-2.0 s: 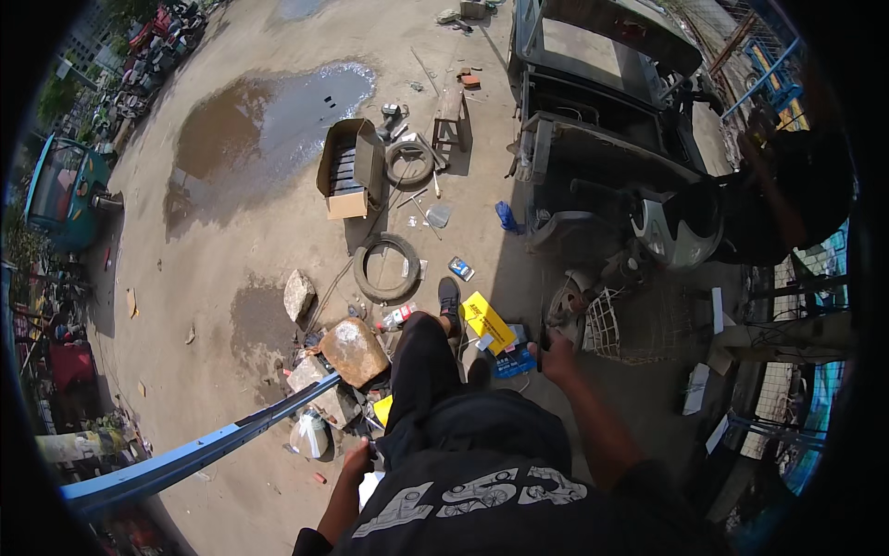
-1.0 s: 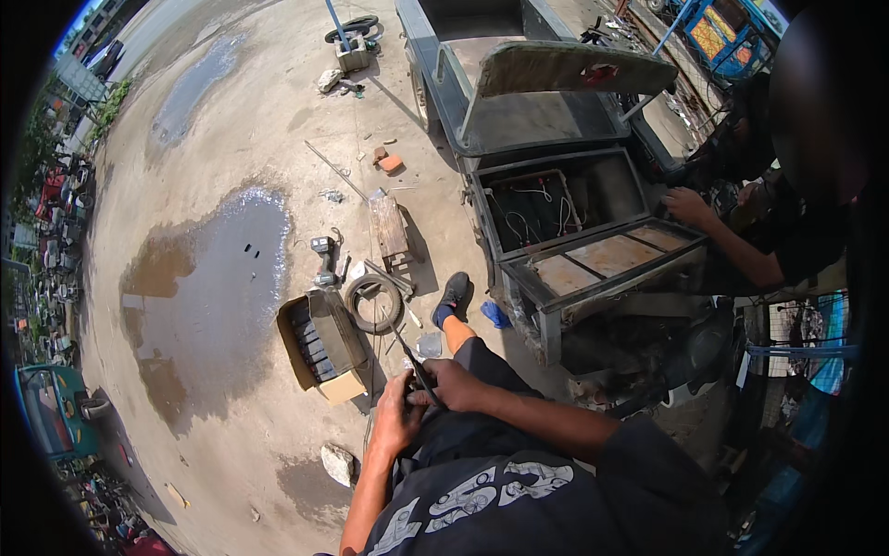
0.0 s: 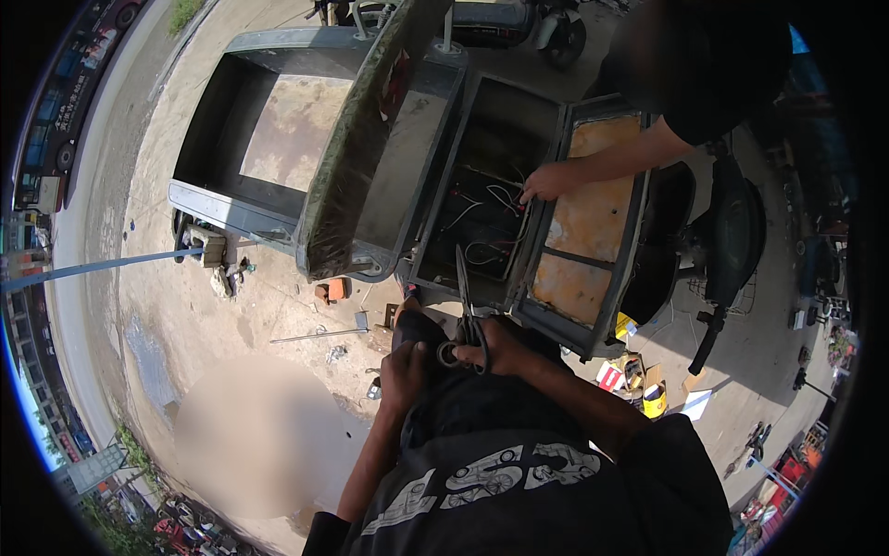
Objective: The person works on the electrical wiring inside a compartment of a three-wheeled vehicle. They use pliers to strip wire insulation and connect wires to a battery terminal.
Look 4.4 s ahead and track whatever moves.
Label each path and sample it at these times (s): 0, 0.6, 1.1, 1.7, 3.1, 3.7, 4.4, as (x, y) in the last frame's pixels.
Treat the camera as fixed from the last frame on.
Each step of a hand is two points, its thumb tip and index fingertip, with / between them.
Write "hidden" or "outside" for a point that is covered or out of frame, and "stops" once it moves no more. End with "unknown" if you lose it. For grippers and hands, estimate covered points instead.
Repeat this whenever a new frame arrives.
large black-handled scissors: (468, 317) (457, 308) (490, 272) (487, 265) (470, 321) (455, 322) (461, 329)
roll of black electrical tape: (447, 354) (417, 331) (469, 286) (468, 277) (440, 317) (426, 322) (390, 261)
left hand: (421, 346)/(419, 355) (397, 343)/(411, 325) (445, 294)/(447, 280) (444, 301)/(442, 267) (434, 318)/(441, 308) (426, 322)/(430, 316) (390, 270)/(395, 262)
right hand: (457, 355)/(460, 349) (428, 328)/(431, 326) (474, 287)/(482, 285) (472, 278)/(485, 280) (444, 318)/(450, 322) (431, 324)/(439, 324) (437, 326)/(445, 328)

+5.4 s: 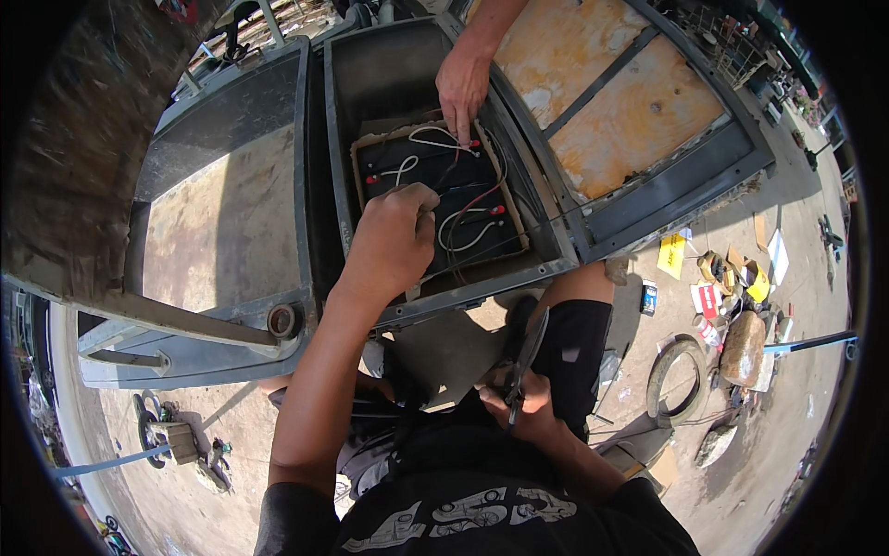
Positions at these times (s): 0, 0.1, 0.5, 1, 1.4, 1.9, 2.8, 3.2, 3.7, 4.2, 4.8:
large black-handled scissors: (522, 371) (522, 369) (524, 361) (521, 359) (554, 344) (512, 190) (487, 162) (484, 156) (479, 153) (483, 155) (477, 148)
thin red wire: (465, 213) (465, 213) (492, 189) (488, 185) (447, 168) (445, 155) stops
left hand: (420, 217)/(432, 203) (447, 198)/(453, 191) (474, 213)/(473, 202) (469, 200)/(474, 194) (451, 171)/(455, 166) (452, 154)/(457, 156) (451, 149)/(460, 149) (456, 146)/(462, 151) (453, 144)/(458, 146) stops
right hand: (483, 390)/(496, 385) (484, 394)/(498, 385) (486, 392)/(500, 384) (487, 391)/(498, 385) (517, 365)/(533, 360) (512, 222)/(510, 239) (471, 178)/(485, 187) (475, 176)/(489, 177) (468, 163)/(475, 179) (463, 152)/(473, 171) (465, 157)/(479, 172)

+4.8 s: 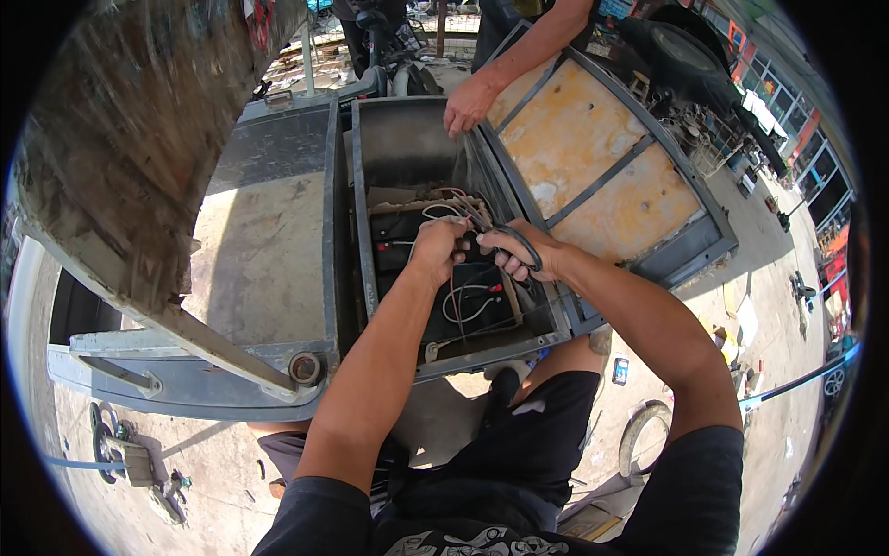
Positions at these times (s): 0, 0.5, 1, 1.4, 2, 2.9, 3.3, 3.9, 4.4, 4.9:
large black-handled scissors: (492, 231) (504, 215) (505, 215) (498, 235) (489, 243) (489, 239) (490, 240) stops
thin red wire: (460, 234) (460, 240) (463, 241) (465, 240) (464, 248) (462, 245) (461, 247) (464, 250) stops
left hand: (465, 222)/(469, 224) (463, 219)/(466, 222) (470, 226)/(474, 219) (469, 225)/(474, 223) (471, 234)/(472, 233) (470, 234)/(469, 229) (466, 234)/(465, 231) (470, 227)/(473, 228) (489, 225)/(478, 240) (490, 224)/(476, 237)
right hand: (481, 238)/(489, 253) (489, 215)/(496, 231) (495, 228)/(511, 228) (492, 253)/(516, 242) (496, 260)/(512, 248) (501, 258)/(509, 250) (503, 257)/(506, 248) (500, 252)/(506, 247) (497, 254)/(505, 251) (493, 258)/(503, 250)

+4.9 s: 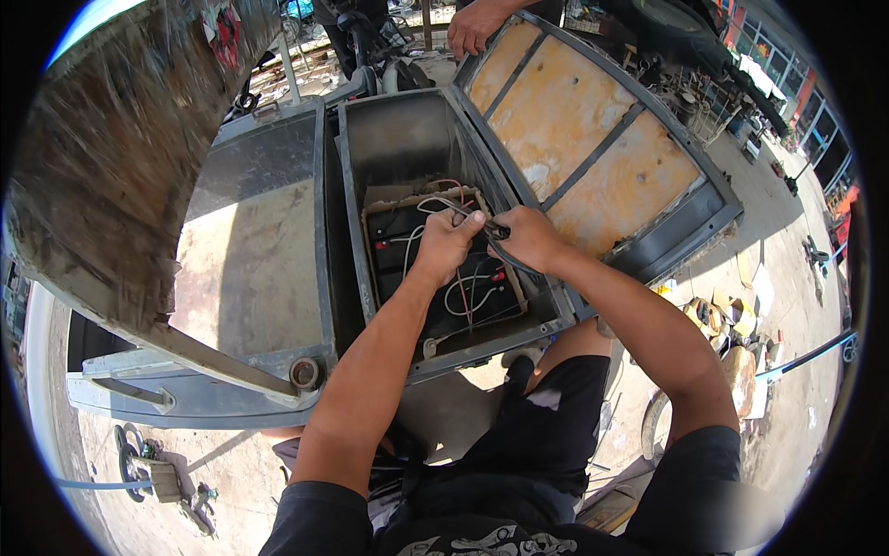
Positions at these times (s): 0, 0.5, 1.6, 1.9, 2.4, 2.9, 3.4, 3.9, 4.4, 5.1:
large black-handled scissors: (490, 229) (491, 225) (502, 179) (502, 180) (503, 183) (502, 183) (537, 154) (670, 245) (705, 373) (605, 365)
thin red wire: (461, 247) (461, 247) (474, 219) (478, 218) (476, 215) (475, 220) (458, 228) (459, 234) (444, 230) (446, 248)
left hand: (483, 212)/(469, 227) (484, 208)/(469, 226) (501, 232)/(478, 228) (501, 233)/(477, 231) (496, 225)/(484, 229) (497, 231)/(488, 231) (503, 220)/(480, 239) (480, 226)/(460, 237) (452, 223)/(442, 238) (452, 247)/(455, 246)
right hand: (488, 247)/(500, 238) (488, 242)/(498, 234) (481, 192)/(486, 180) (480, 191)/(488, 186) (480, 193)/(486, 185) (478, 198)/(486, 187) (512, 163)/(522, 159) (630, 283)/(645, 252) (685, 371)/(693, 364) (582, 388)/(592, 376)

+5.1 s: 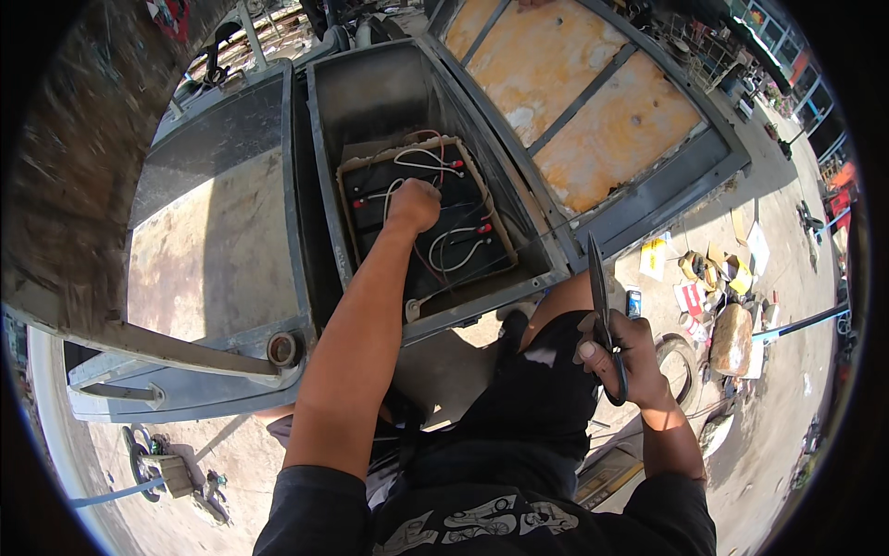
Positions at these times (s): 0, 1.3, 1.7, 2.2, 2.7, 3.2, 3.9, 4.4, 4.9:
thin red wire: (428, 202) (425, 192) (429, 186) (432, 179) (434, 178) (430, 179) (429, 184) (410, 192) (436, 185)
left hand: (434, 200)/(437, 198) (437, 195)/(434, 189) (435, 182)/(440, 182) (436, 174)/(441, 176) (434, 171)/(434, 183) (429, 172)/(428, 187) (434, 175)/(431, 187) (407, 172)/(407, 188) (447, 176)/(446, 189)
right hand: (580, 348)/(590, 335) (560, 389)/(561, 394) (612, 350)/(613, 361) (459, 164)/(456, 160) (456, 183)/(451, 184) (451, 182)/(452, 179) (444, 177)/(449, 170) (454, 166)/(451, 164) (453, 173)/(455, 163)

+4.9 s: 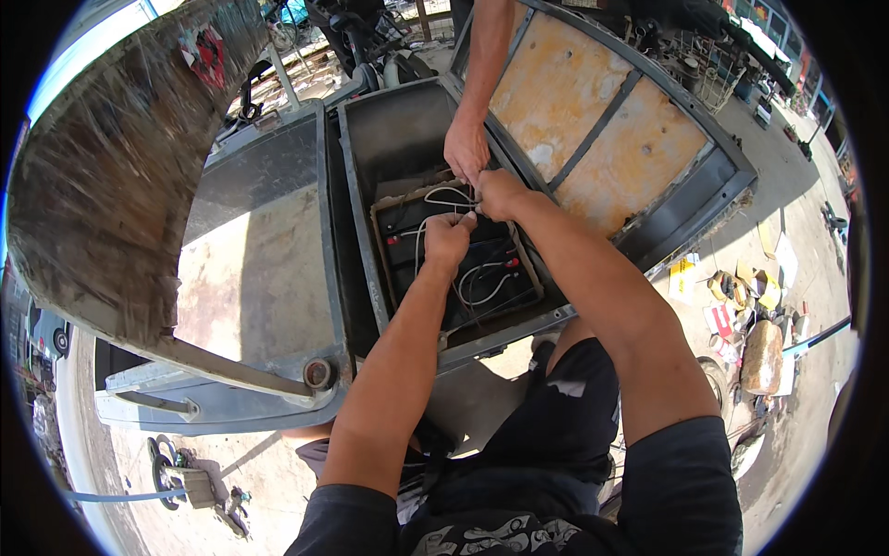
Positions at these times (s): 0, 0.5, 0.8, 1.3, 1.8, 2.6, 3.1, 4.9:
thin red wire: (464, 222) (472, 241) (498, 251) (515, 271) (462, 252) (461, 235) (459, 236) (477, 223)
left hand: (474, 214)/(474, 226) (487, 240)/(483, 242) (515, 278)/(511, 276) (525, 292)/(525, 304) (467, 223)/(463, 229) (463, 231)/(462, 226) (458, 233)/(458, 229) (469, 229)/(468, 229)
right hand: (480, 210)/(483, 200) (481, 207)/(483, 204) (481, 208)/(483, 206) (481, 208)/(487, 207) (478, 206)/(483, 205) (472, 221)/(472, 221) (466, 222)/(463, 223) (480, 223)/(482, 219)

